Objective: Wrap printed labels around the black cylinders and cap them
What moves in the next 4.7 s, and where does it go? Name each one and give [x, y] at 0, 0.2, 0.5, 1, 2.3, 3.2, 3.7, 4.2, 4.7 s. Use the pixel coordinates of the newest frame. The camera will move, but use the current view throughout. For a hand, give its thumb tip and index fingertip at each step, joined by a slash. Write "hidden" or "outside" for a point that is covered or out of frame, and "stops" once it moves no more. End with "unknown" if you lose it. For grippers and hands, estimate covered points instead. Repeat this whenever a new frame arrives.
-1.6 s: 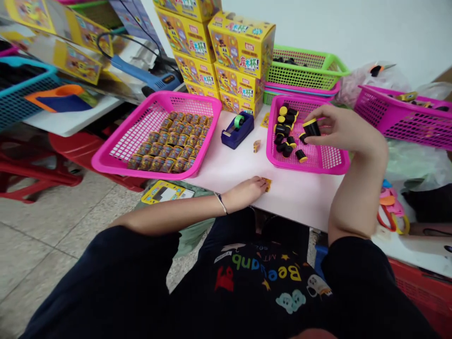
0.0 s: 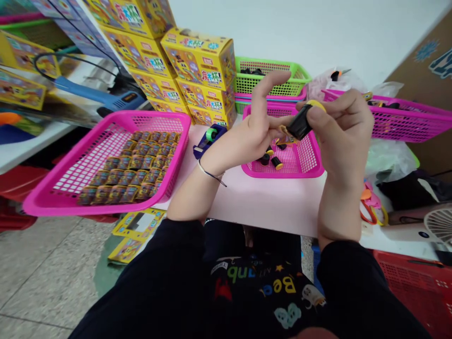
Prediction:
black cylinder with yellow cap: [304, 121] [319, 111] [299, 123] [304, 118] [275, 119] [277, 141] [274, 143] [265, 153] [274, 141]
yellow printed label sleeve: [285, 131] [286, 134] [284, 138] [277, 124] [264, 129] [271, 147] stops
left hand: [277, 126]/[291, 113] [276, 125]/[291, 88] [272, 130]/[293, 66] [286, 130]/[270, 8] [279, 129]/[265, 22] [294, 155]/[290, 82] [296, 158]/[299, 89] [286, 184]/[311, 115] [303, 166]/[301, 102]
right hand: [307, 106]/[306, 97] [325, 99]/[324, 81] [304, 113]/[309, 110] [303, 127]/[322, 119] [259, 157]/[268, 119] unknown

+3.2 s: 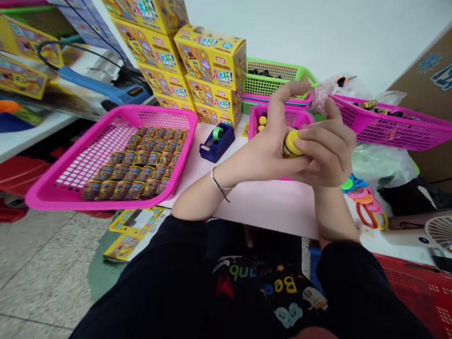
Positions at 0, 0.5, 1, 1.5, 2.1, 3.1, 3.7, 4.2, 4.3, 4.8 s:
black cylinder with yellow cap: [292, 144] [291, 146] [280, 155] [293, 144] [299, 138] [301, 133] [331, 127] [331, 137] stops
yellow printed label sleeve: [287, 150] [285, 152] [286, 151] [286, 150] [283, 148] [280, 120] [302, 111] [299, 111] [296, 121] [298, 130]
left hand: [309, 159]/[310, 88] [312, 162]/[322, 96] [306, 187]/[335, 122] [319, 171]/[317, 108] [310, 157]/[304, 86] [275, 77]/[284, 77] [306, 143]/[309, 120] [303, 149]/[305, 123] [304, 152]/[293, 133] [308, 163]/[312, 138]

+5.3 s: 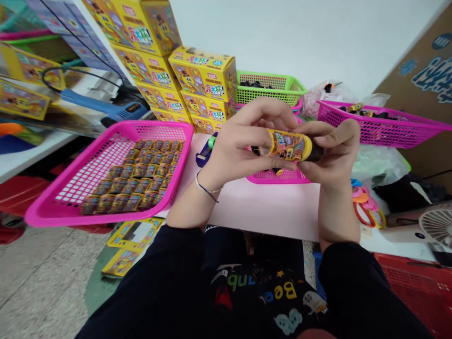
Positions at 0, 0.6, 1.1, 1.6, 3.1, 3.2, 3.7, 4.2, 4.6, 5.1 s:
black cylinder with yellow cap: [311, 149] [280, 150] [296, 135] [303, 140] [301, 149] [299, 150] [299, 146] [298, 145] [297, 155] [301, 149]
yellow printed label sleeve: [287, 145] [268, 128] [263, 120] [275, 130] [275, 139] [275, 139] [274, 130] [271, 130] [272, 140] [276, 132]
left hand: [292, 178]/[277, 155] [275, 163]/[279, 142] [265, 154]/[269, 122] [275, 165]/[279, 135] [284, 168]/[260, 157] [283, 164]/[261, 157] [280, 157]/[285, 139] [274, 156]/[286, 141] [277, 165]/[281, 151] [278, 162]/[285, 143]
right hand: [292, 175]/[324, 149] [273, 167]/[284, 153] [294, 154]/[310, 132] [293, 159]/[307, 135] [279, 170]/[306, 145] [278, 176]/[301, 150] [275, 169]/[294, 150] [284, 157]/[294, 159] [279, 169]/[291, 166] [278, 166]/[297, 157]

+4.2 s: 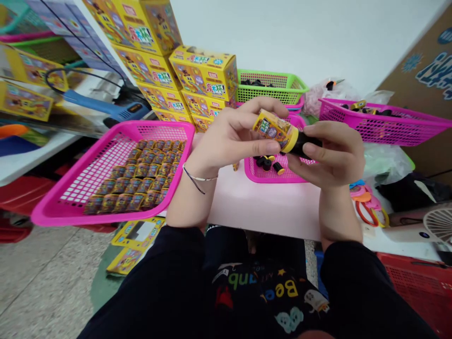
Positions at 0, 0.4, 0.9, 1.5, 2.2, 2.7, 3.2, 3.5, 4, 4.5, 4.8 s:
black cylinder with yellow cap: [300, 144] [299, 153] [303, 148] [306, 149] [299, 146] [302, 151] [307, 146] [306, 149] [306, 149] [304, 150] [306, 146]
yellow printed label sleeve: [273, 129] [273, 139] [278, 131] [281, 144] [273, 132] [274, 135] [276, 134] [279, 134] [279, 132] [278, 131] [281, 127]
left hand: [276, 155]/[288, 140] [279, 164]/[283, 150] [280, 161]/[287, 142] [288, 167]/[284, 151] [277, 159]/[280, 139] [283, 155]/[284, 149] [289, 162]/[290, 146] [291, 162]/[290, 145] [282, 167]/[294, 138] [288, 169]/[292, 136] [292, 164]/[295, 132]
right hand: [286, 156]/[296, 158] [281, 168]/[293, 165] [280, 165]/[299, 156] [291, 167]/[311, 146] [283, 160]/[301, 154] [280, 165]/[303, 156] [280, 163]/[306, 158] [280, 163]/[298, 162] [287, 155]/[294, 158] [286, 159]/[293, 156] [284, 155]/[295, 154]

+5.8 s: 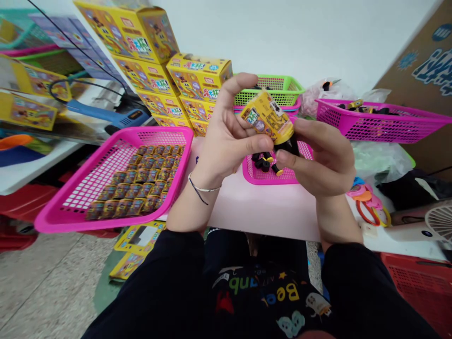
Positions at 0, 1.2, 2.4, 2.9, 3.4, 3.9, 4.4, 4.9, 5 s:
black cylinder with yellow cap: [287, 141] [293, 156] [290, 158] [291, 151] [287, 159] [286, 144] [290, 139] [289, 137] [288, 135]
yellow printed label sleeve: [266, 116] [267, 142] [266, 144] [264, 137] [263, 139] [266, 117] [283, 110] [280, 105] [281, 102]
left hand: [262, 160]/[246, 84] [265, 189]/[278, 148] [273, 179]/[280, 148] [276, 173]/[272, 144] [279, 173]/[279, 148] [270, 177]/[225, 78] [288, 140]/[269, 89] [269, 142]/[262, 82] [267, 140]/[269, 84]
right hand: [278, 156]/[272, 131] [289, 170]/[282, 175] [289, 169]/[279, 172] [285, 168]/[279, 170] [283, 160]/[272, 138] [281, 159]/[285, 125] [282, 147]/[285, 114] [265, 157]/[261, 126] [261, 156]/[259, 122]

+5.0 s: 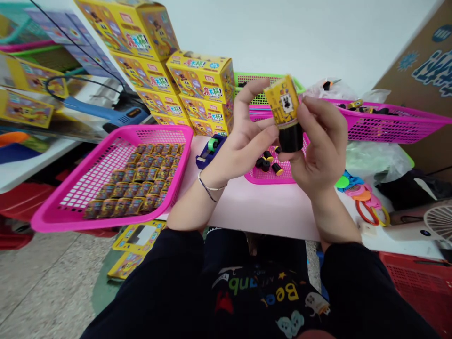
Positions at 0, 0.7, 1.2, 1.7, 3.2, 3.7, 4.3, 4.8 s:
black cylinder with yellow cap: [290, 135] [306, 144] [318, 158] [297, 135] [272, 158] [257, 177] [241, 205] [238, 208]
yellow printed label sleeve: [283, 101] [306, 141] [316, 165] [297, 138] [268, 162] [254, 181] [238, 209] [236, 212]
left hand: [269, 139]/[271, 83] [306, 172]/[314, 149] [316, 200]/[329, 162] [294, 146]/[300, 131] [301, 187]/[284, 176] [282, 203]/[269, 190] [268, 230]/[255, 214] [263, 229]/[256, 225]
right hand: [262, 155]/[260, 121] [307, 160]/[321, 166] [321, 173]/[321, 176] [299, 152]/[303, 133] [277, 178]/[271, 166] unknown

